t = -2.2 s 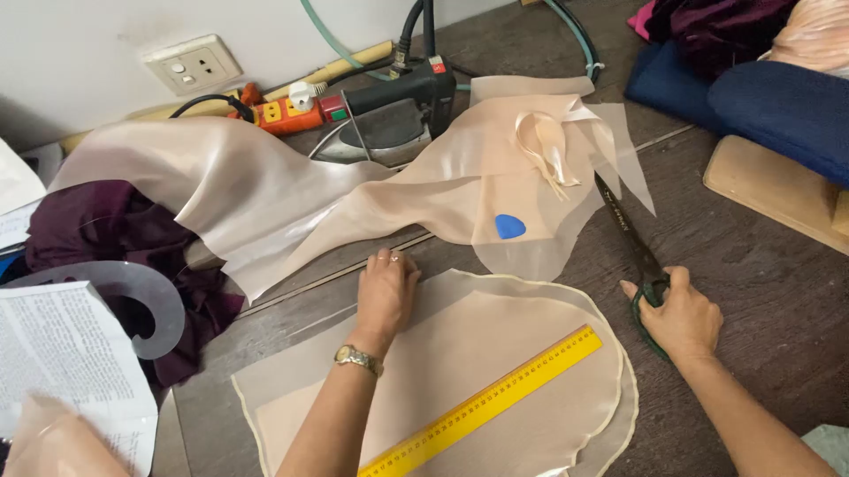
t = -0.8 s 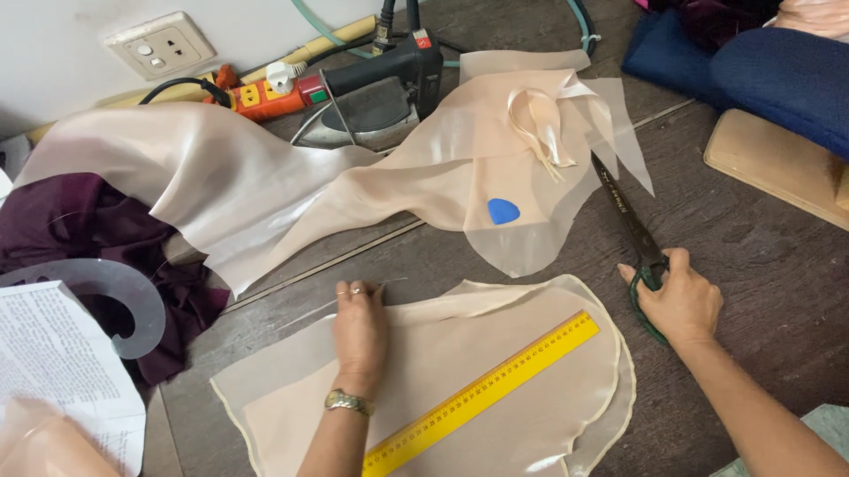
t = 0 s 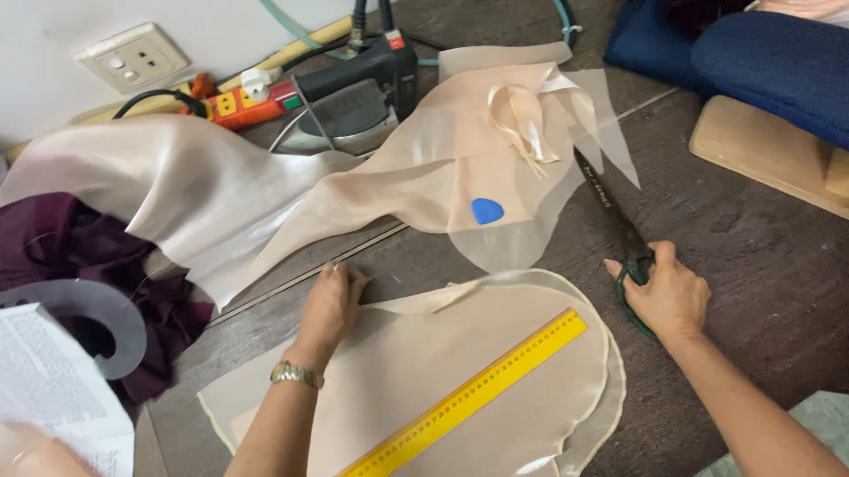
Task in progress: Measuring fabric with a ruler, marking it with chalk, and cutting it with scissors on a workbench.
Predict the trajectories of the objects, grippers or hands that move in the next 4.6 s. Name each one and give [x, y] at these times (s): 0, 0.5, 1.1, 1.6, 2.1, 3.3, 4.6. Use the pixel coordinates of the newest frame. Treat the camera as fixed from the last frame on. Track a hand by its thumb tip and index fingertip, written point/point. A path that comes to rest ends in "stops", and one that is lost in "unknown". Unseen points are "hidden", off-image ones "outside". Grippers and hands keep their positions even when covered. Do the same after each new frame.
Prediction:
yellow ruler: [458, 404] [458, 404] [458, 404] [458, 404] [458, 404] [458, 404] [440, 421]
green-handled scissors: [630, 238] [633, 248] [648, 234] [652, 229] [640, 246] stops
hemmed sheer peach sleeve fabric: [418, 384] [418, 384] [418, 384] [418, 384] [434, 400] [451, 431] [442, 424]
left hand: [360, 280]/[355, 288] [486, 150]/[476, 99] outside outside [238, 409]/[216, 408] outside [266, 461]/[271, 441]
right hand: [612, 267]/[656, 252] [626, 283]/[653, 255] [638, 265]/[670, 239] [643, 253]/[673, 229] [445, 286]/[439, 261] [502, 367]/[509, 357] [458, 445]/[448, 416]

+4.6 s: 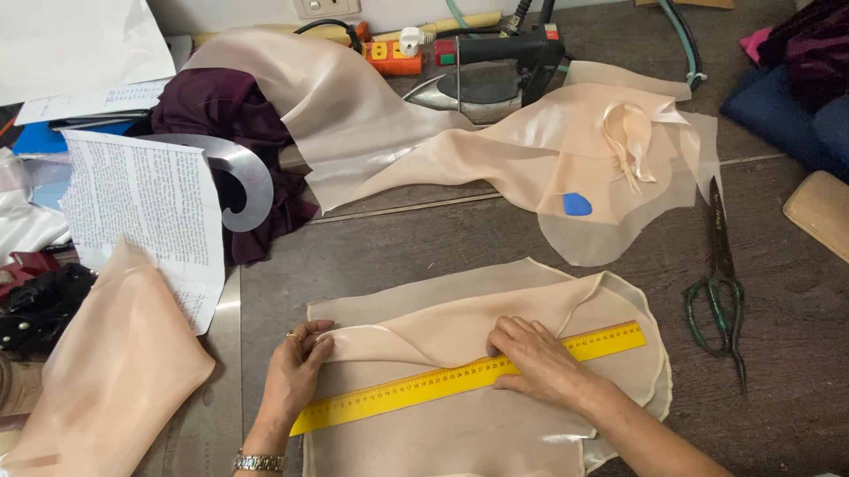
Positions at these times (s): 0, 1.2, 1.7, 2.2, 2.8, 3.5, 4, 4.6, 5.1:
yellow ruler: [471, 376] [598, 247] [584, 240] stops
right hand: [495, 389]/[495, 359] [602, 245]/[611, 243] [559, 268]/[551, 237] [509, 305]/[510, 262] [519, 275]/[527, 268] [523, 264]/[526, 264] [527, 263]/[531, 254] [481, 311]/[480, 267] [495, 305]/[496, 262]

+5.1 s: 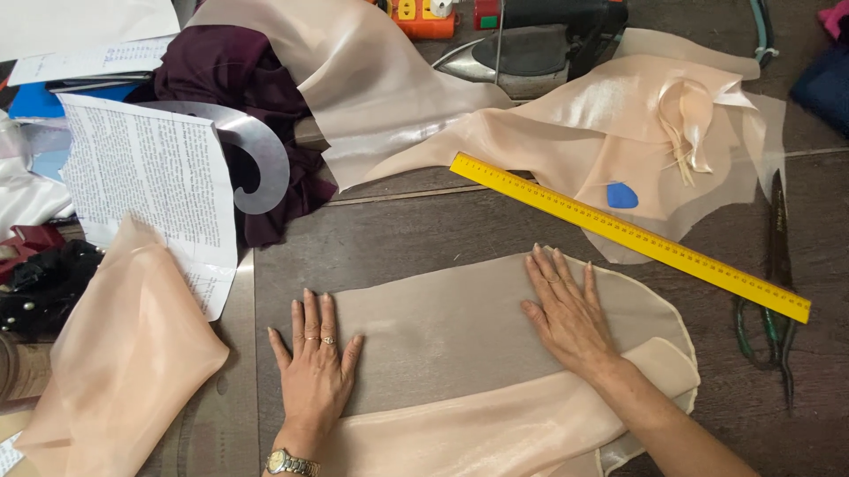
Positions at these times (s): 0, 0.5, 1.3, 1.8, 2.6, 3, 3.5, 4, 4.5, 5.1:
yellow ruler: [626, 235] [626, 235] [633, 230] [460, 325] [456, 290] stops
left hand: [360, 340]/[326, 296] [366, 342]/[338, 296] [292, 336]/[265, 304] [258, 342]/[255, 332] [268, 327]/[267, 327] [273, 320]/[272, 334] stops
right hand: [525, 304]/[528, 257] [532, 303]/[536, 256] [705, 274]/[706, 239] [557, 323]/[545, 290] [628, 249]/[640, 244] stops

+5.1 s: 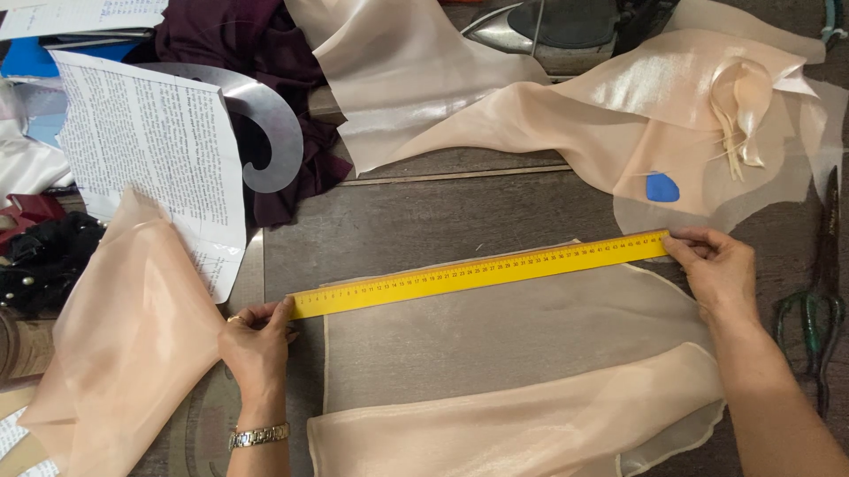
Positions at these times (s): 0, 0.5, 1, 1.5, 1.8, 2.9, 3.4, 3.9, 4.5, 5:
yellow ruler: [479, 274] [479, 274] [478, 275] [479, 275] [478, 274] [504, 284] [486, 263] [498, 279] [483, 275] [484, 275]
right hand: [666, 239]/[675, 233] [666, 239]/[674, 233] [666, 239]/[674, 234] [666, 238]/[675, 235] [665, 237]/[675, 234] [702, 247]/[704, 251] unknown

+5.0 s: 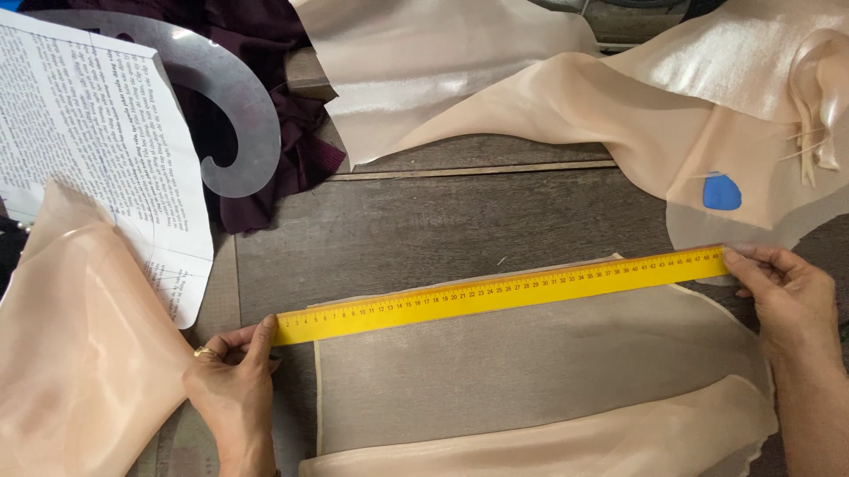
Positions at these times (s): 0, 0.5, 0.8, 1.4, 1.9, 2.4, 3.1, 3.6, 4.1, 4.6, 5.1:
blue tailor's chalk: [720, 192] [720, 192] [720, 192] [727, 191] [624, 346] [513, 348] [419, 305] [328, 300] [302, 306] [300, 306] [332, 301]
left hand: [267, 316]/[266, 333] [268, 316]/[267, 333] [264, 317]/[260, 332] [446, 367]/[423, 317] [456, 383]/[439, 317] [452, 364]/[406, 311] [422, 350]/[408, 307] [416, 347]/[407, 326] [426, 347]/[408, 337] [419, 353]/[406, 337] [431, 348]/[411, 338]
right hand: [729, 254]/[736, 250] [729, 253]/[737, 249] [763, 237]/[771, 243] [709, 205]/[747, 193] [630, 351]/[619, 328] [521, 349]/[516, 334] [429, 314]/[405, 277] [334, 301]/[329, 290] [310, 303]/[303, 295] [308, 305]/[303, 297] [338, 302]/[340, 295]

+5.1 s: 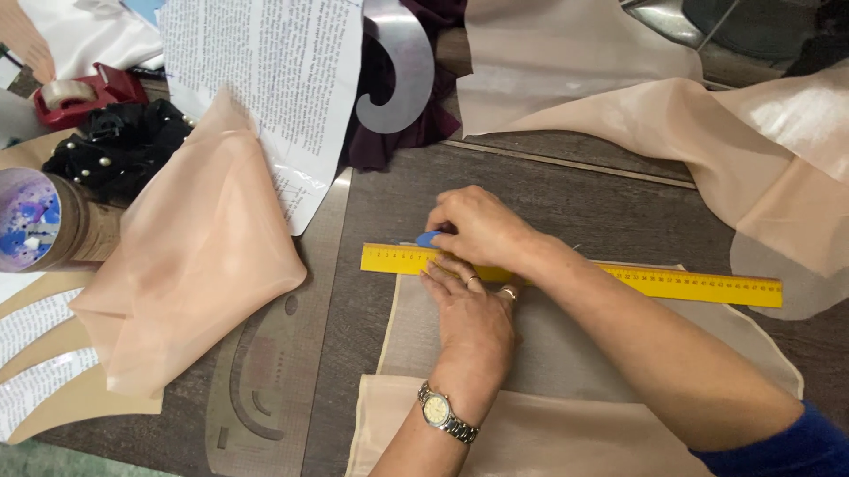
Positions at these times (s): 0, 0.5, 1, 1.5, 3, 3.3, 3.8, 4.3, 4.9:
yellow ruler: [570, 276] [570, 276] [570, 276] [570, 276] [566, 278] [557, 278] [489, 189] stops
blue tailor's chalk: [430, 240] [605, 254] [591, 251] [579, 254] [756, 229] stops
left hand: [506, 301]/[482, 293] [503, 301]/[525, 275] [543, 309]/[542, 275] [593, 297]/[571, 271] [406, 276]/[400, 232] [399, 279]/[401, 250] [355, 244]/[354, 242] [573, 378]/[566, 336] [696, 391]/[681, 348]
right hand: [434, 242]/[435, 238] [610, 258]/[600, 254] [591, 254]/[582, 248] [577, 258]/[574, 258] [829, 263]/[832, 254] outside outside outside outside

